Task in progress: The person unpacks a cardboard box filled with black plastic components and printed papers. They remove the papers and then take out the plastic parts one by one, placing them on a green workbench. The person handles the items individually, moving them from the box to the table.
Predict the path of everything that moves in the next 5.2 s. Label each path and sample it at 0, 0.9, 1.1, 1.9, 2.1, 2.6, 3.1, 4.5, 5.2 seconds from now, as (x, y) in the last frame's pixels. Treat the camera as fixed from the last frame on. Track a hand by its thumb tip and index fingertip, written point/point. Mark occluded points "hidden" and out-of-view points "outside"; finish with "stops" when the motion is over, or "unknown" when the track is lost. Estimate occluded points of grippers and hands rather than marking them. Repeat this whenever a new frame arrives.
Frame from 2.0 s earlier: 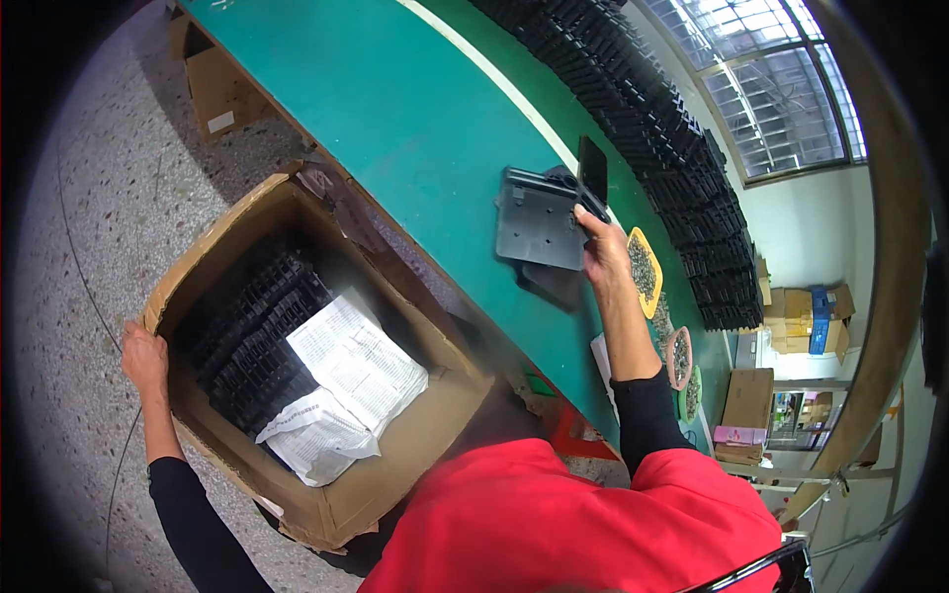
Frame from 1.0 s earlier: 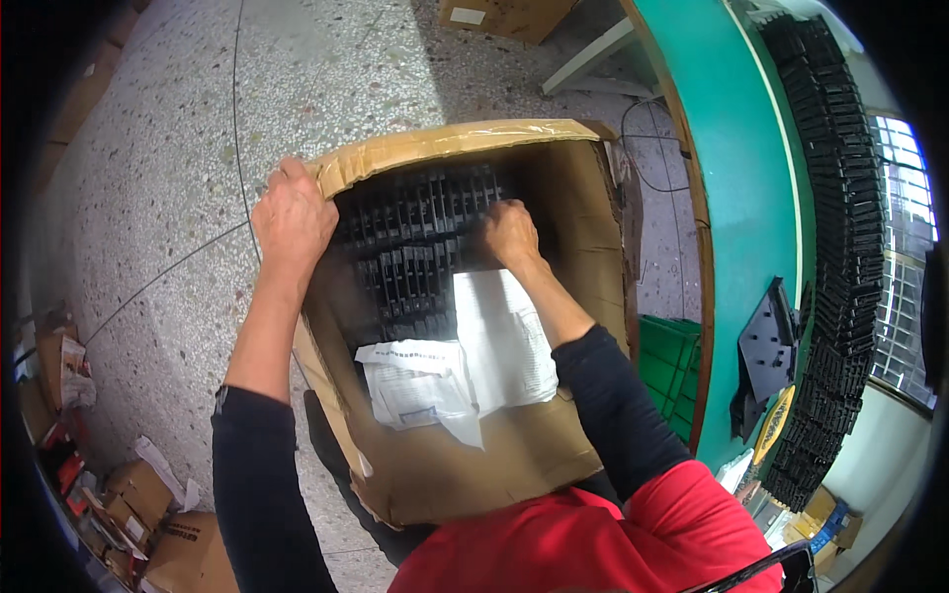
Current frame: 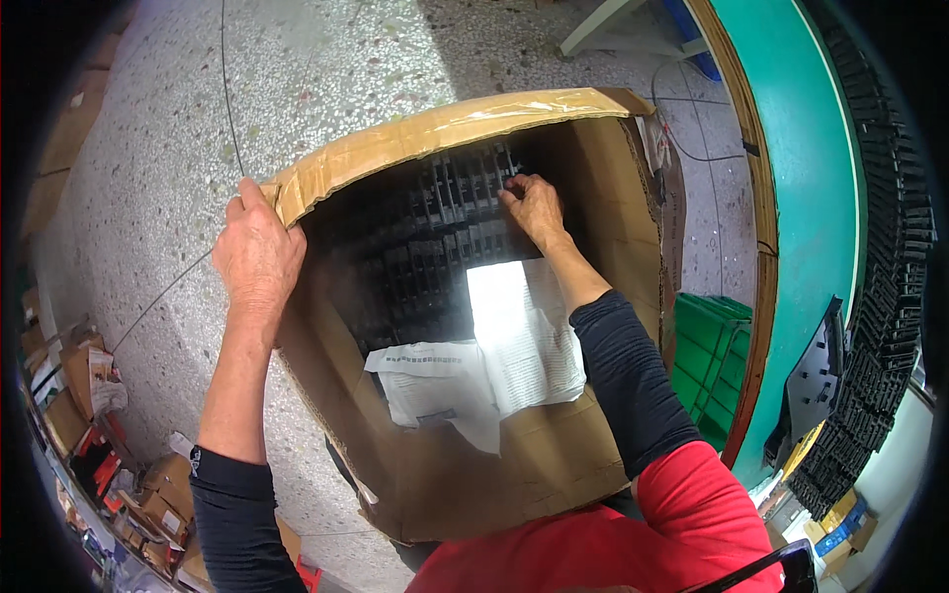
large open cardboard box: (474, 311) (475, 312) (476, 311) (473, 309) (474, 307) (473, 307) (473, 308) (480, 297) (525, 422)
black plastic plate: hidden hidden hidden hidden hidden hidden hidden (551, 354) (688, 492)
left hand: (277, 227)/(246, 184) (274, 219)/(253, 190) (275, 220)/(253, 188) (274, 228)/(244, 184) (274, 226)/(245, 182) (277, 229)/(245, 187) (275, 226)/(247, 189) (283, 193)/(263, 177) (625, 284)/(635, 223)
right hand: (504, 193)/(511, 186) (510, 192)/(515, 191) (515, 195)/(517, 190) (517, 192)/(523, 187) (518, 190)/(525, 189) (515, 183)/(528, 178) (512, 183)/(521, 174) (579, 363)/(590, 354) (698, 505)/(701, 485)

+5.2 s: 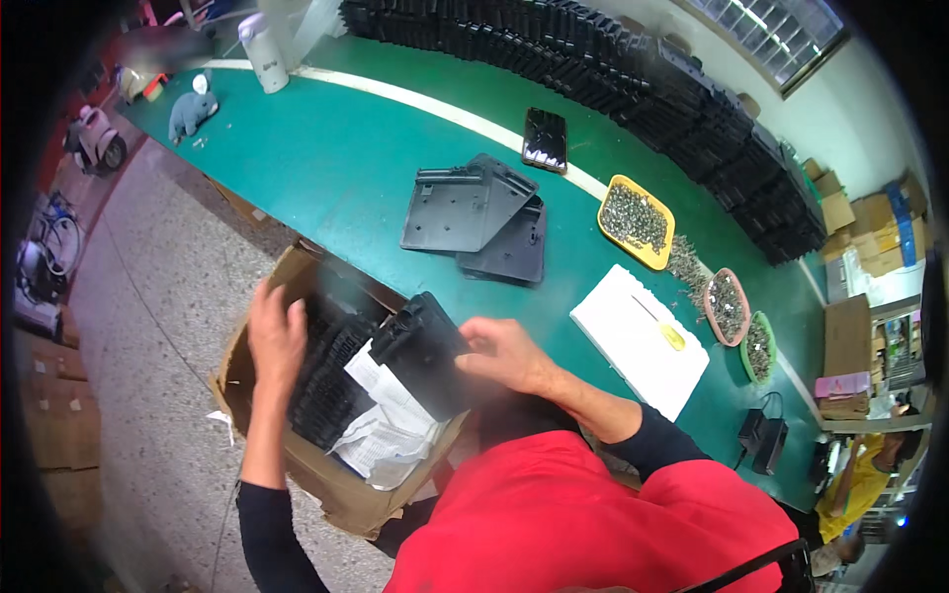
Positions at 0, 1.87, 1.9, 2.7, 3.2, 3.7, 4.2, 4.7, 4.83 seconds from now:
black plastic plate: (427, 356) (411, 381) (411, 381) (435, 371) (444, 237) (440, 193) (402, 208) stops
left hand: (294, 307)/(278, 289) (474, 256)/(469, 199) (473, 253)/(467, 198) (372, 259)/(345, 232) (323, 376)/(307, 362) (356, 416)/(343, 403) (360, 420)/(346, 405) (381, 424)/(371, 412) (384, 423)/(374, 410)
right hand: (458, 358)/(459, 347) (454, 392)/(447, 380) (454, 392)/(448, 380) (459, 378)/(451, 360) (475, 228)/(476, 234) (456, 188)/(470, 185) (473, 205)/(484, 189) (458, 230)/(456, 207) (421, 274)/(413, 259)

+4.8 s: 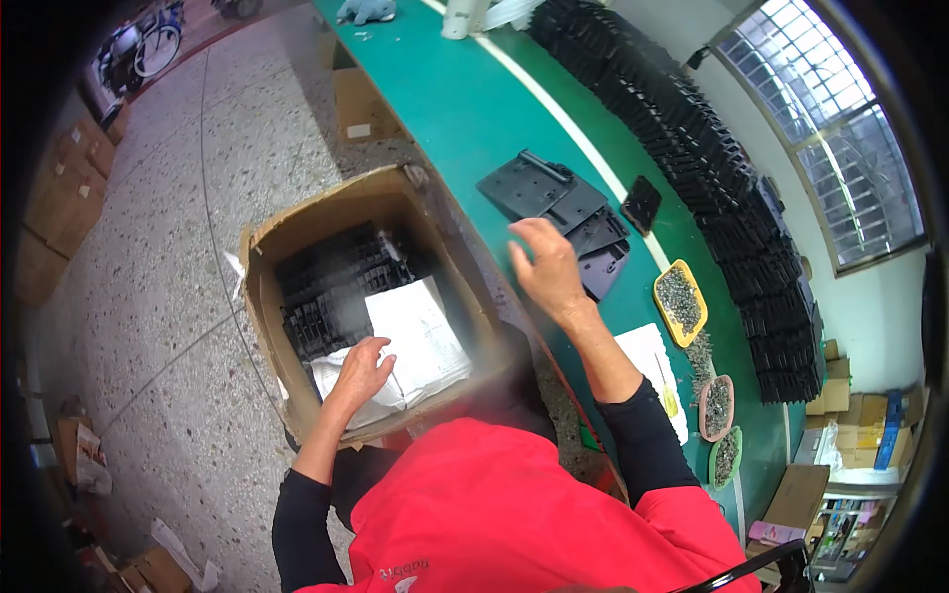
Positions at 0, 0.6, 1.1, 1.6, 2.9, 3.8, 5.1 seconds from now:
left hand: (392, 356)/(387, 341) (391, 352)/(384, 343) (382, 329)/(377, 324) (393, 344)/(391, 340) (384, 269)/(380, 259) (388, 269)/(379, 256) (385, 275)/(369, 263)
right hand: (518, 244)/(519, 229) (407, 242)/(405, 233) (393, 269)/(395, 267) (387, 253)/(395, 257) (390, 253)/(395, 259) (381, 253)/(396, 246) (387, 251)/(395, 239)

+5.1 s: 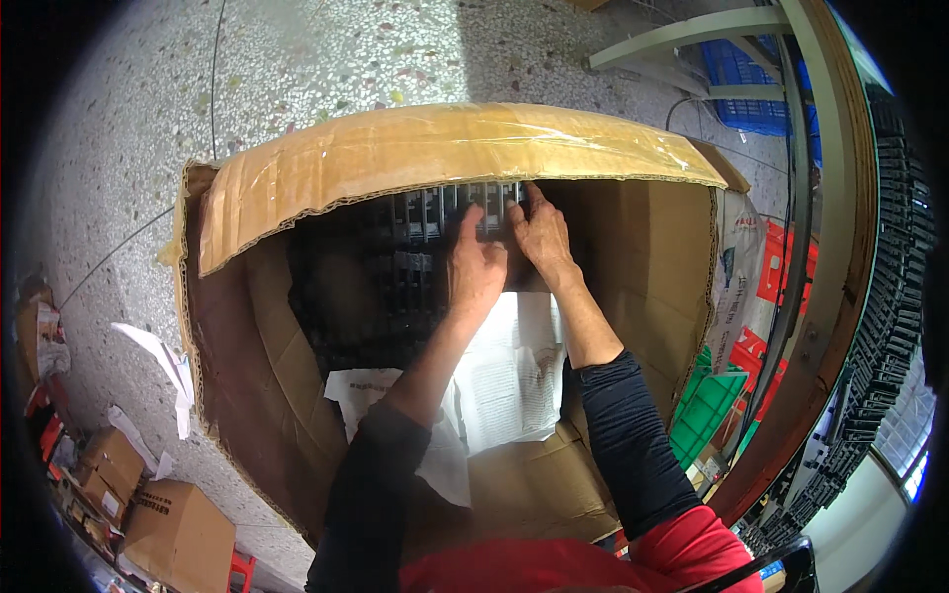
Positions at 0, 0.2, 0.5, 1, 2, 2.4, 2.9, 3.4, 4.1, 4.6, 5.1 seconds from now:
stack of black plastic plates: hidden hidden hidden (508, 202) (517, 201) (541, 201) (580, 270) (576, 505) outside outside outside
left hand: (495, 249)/(471, 208) (491, 257)/(475, 224) (486, 299)/(478, 263) (495, 245)/(479, 208) (534, 218)/(500, 203) (549, 256)/(524, 217) (571, 348)/(579, 312) (552, 535)/outside outside/(552, 560) outside outside/(557, 587)
right hand: (512, 204)/(528, 179) (511, 205)/(524, 184) (506, 200)/(525, 179) (498, 206)/(525, 178) (512, 209)/(539, 187) (537, 226)/(569, 199) (586, 310)/(586, 286) (594, 495)/(597, 440) outside outside outside

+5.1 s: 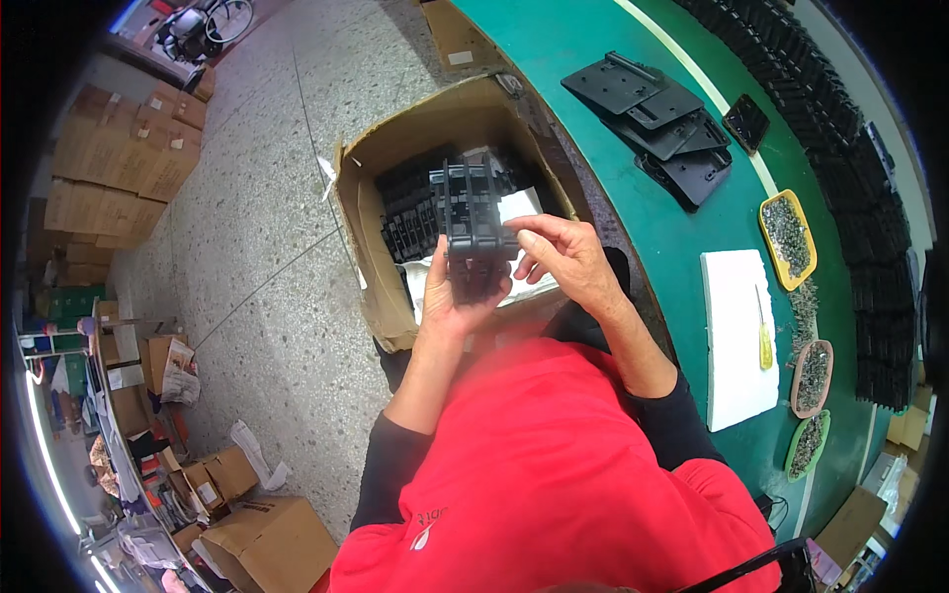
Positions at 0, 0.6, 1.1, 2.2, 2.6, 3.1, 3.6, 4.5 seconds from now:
stack of black plastic plates: (473, 225) (475, 235) (469, 240) (507, 283) (513, 287) (513, 287) (517, 286) (496, 268)
left hand: (440, 235)/(473, 234) (444, 241)/(469, 242) (440, 249)/(470, 246) (482, 290)/(509, 292) (487, 296)/(512, 293) (493, 297)/(513, 291) (494, 297)/(513, 292) (472, 279)/(501, 277)
right hand: (523, 239)/(507, 228) (518, 243)/(508, 232) (517, 256)/(507, 246) (706, 186)/(720, 178) (711, 187)/(727, 177) (700, 191)/(712, 170) (687, 189)/(699, 160) (630, 164)/(625, 144)

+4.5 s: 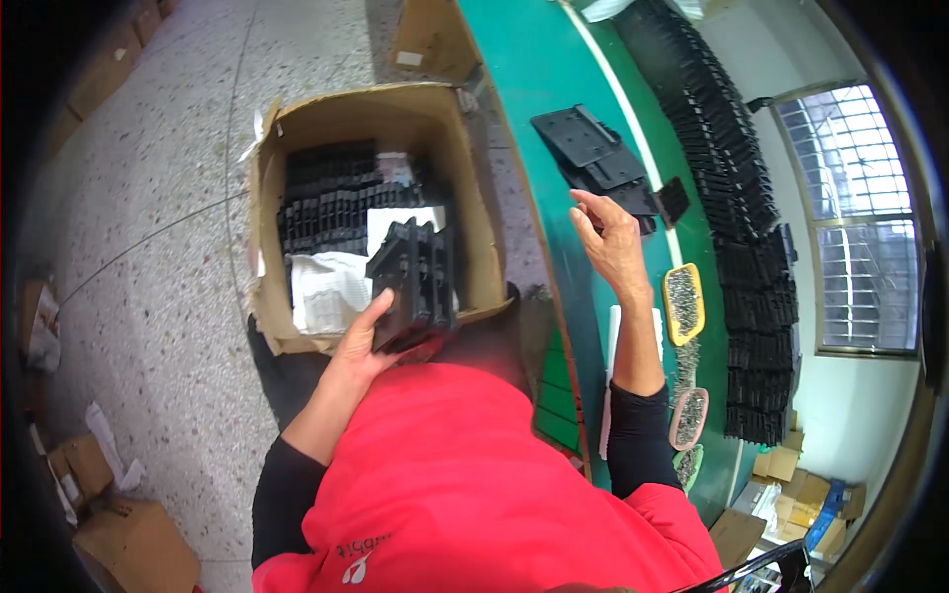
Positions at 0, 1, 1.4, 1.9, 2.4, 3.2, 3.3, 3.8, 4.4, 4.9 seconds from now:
stack of black plastic plates: (414, 282) (411, 287) (415, 290) (422, 294) (428, 302) stops
black plastic plate: hidden (628, 232) (628, 232) (628, 232) (625, 231) (621, 233) (623, 233) (622, 233) (629, 211) (630, 206)
left hand: (391, 289)/(413, 292) (380, 301)/(412, 296) (386, 304)/(416, 297) (389, 309)/(419, 303) (397, 315)/(425, 305) stops
right hand: (578, 214)/(578, 194) (464, 295)/(458, 268) (471, 296)/(463, 268) (593, 244)/(603, 229) (616, 249)/(630, 234) (614, 254)/(632, 235) (611, 256)/(630, 235) (619, 236)/(634, 220) (610, 218)/(619, 202) (594, 186)/(607, 168)

